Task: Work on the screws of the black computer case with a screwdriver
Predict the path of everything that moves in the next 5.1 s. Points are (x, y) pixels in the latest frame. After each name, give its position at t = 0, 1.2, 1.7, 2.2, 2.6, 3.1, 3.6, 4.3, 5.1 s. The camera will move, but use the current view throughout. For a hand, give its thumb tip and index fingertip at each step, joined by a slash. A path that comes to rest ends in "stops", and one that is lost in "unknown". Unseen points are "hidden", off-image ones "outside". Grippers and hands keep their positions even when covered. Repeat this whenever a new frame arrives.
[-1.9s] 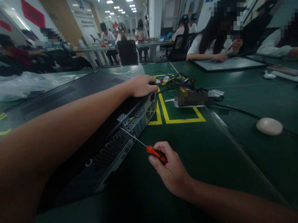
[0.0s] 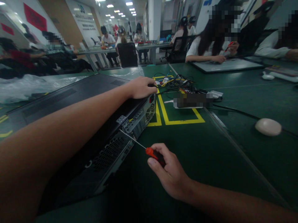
left hand: (157, 90)/(154, 91) (159, 89)/(158, 88) (159, 89)/(159, 91) (162, 91)/(160, 89) (162, 91)/(159, 89) (162, 95)/(160, 88) stops
right hand: (150, 157)/(149, 156) (151, 156)/(154, 152) unknown

